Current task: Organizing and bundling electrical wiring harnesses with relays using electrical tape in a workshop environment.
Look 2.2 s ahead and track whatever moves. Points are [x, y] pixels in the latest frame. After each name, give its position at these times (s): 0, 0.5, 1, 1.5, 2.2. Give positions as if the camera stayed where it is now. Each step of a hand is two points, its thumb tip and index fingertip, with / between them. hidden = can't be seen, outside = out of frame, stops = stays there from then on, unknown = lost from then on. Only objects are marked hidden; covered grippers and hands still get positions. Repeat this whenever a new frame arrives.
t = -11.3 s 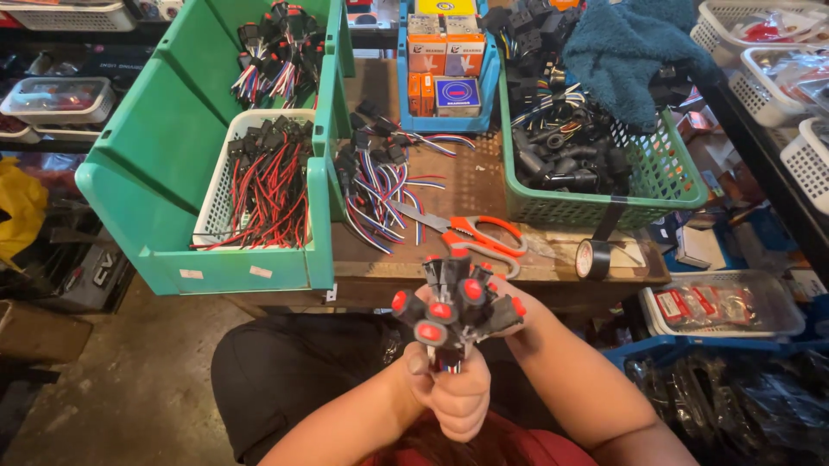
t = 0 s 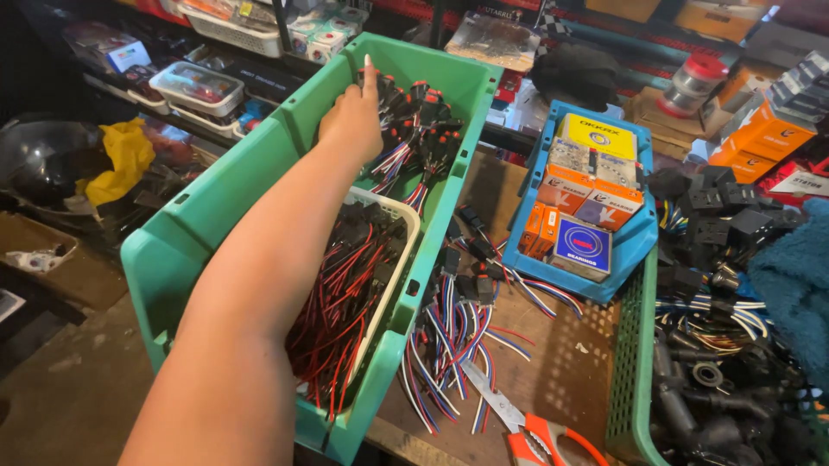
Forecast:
left hand: [367, 134]/[362, 53] [402, 261]/[435, 253] outside outside [265, 465]/outside

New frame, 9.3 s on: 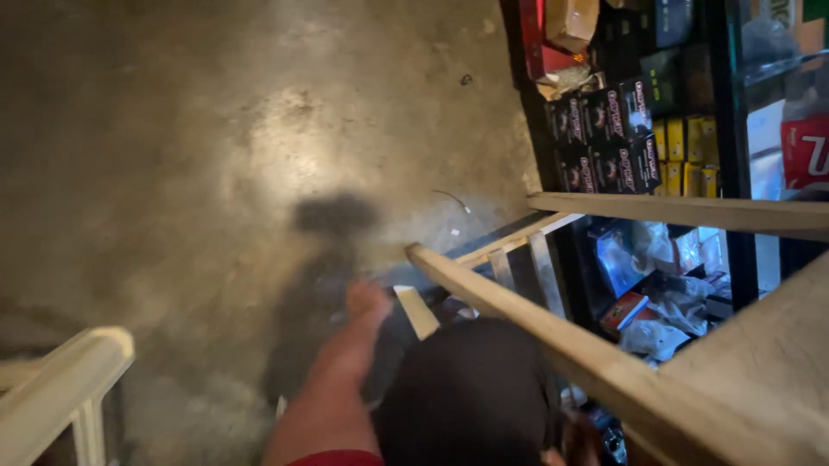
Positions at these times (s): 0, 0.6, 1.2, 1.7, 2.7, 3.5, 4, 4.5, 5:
left hand: [378, 290]/[374, 287] [304, 322]/[307, 325] outside outside outside outside outside outside outside
right hand: [552, 455]/[573, 424] [496, 395]/[499, 385] [497, 436]/[507, 400] outside outside outside outside outside outside

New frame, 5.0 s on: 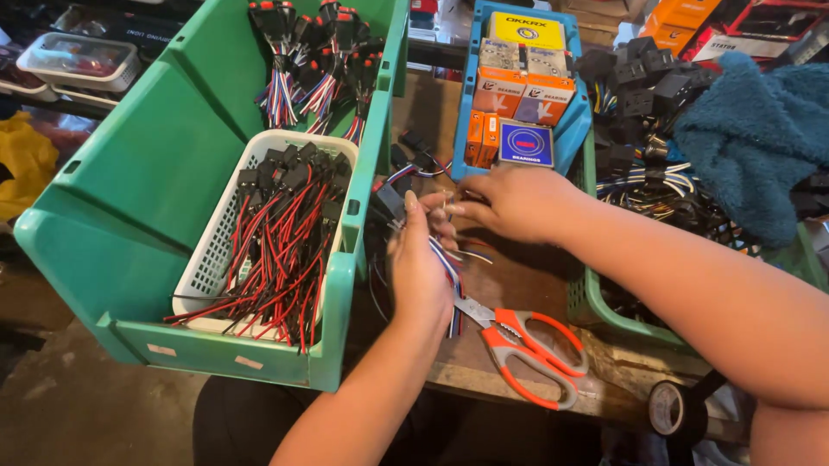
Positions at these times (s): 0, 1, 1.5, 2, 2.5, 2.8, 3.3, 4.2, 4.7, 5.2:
small bunch of red-button switches with wires: [407, 220] [407, 228] [421, 211] [453, 214] [424, 222] [420, 215] [443, 223] [434, 207] [418, 213] [422, 214]
left hand: [410, 202]/[443, 201] [408, 210]/[431, 200] [442, 204]/[458, 219] [479, 216]/[509, 237] [412, 197]/[450, 213] [421, 205]/[444, 231] [462, 211]/[484, 228] [440, 201]/[465, 221] [453, 209]/[464, 246] [446, 205]/[463, 222]
right hand: [455, 211]/[463, 191] [496, 203]/[445, 208] [487, 236]/[486, 229] [483, 225]/[476, 212] [503, 169]/[487, 151] [472, 217]/[464, 207] [490, 250]/[478, 225] [477, 189]/[471, 165] [483, 217]/[468, 187] [496, 167]/[492, 157]

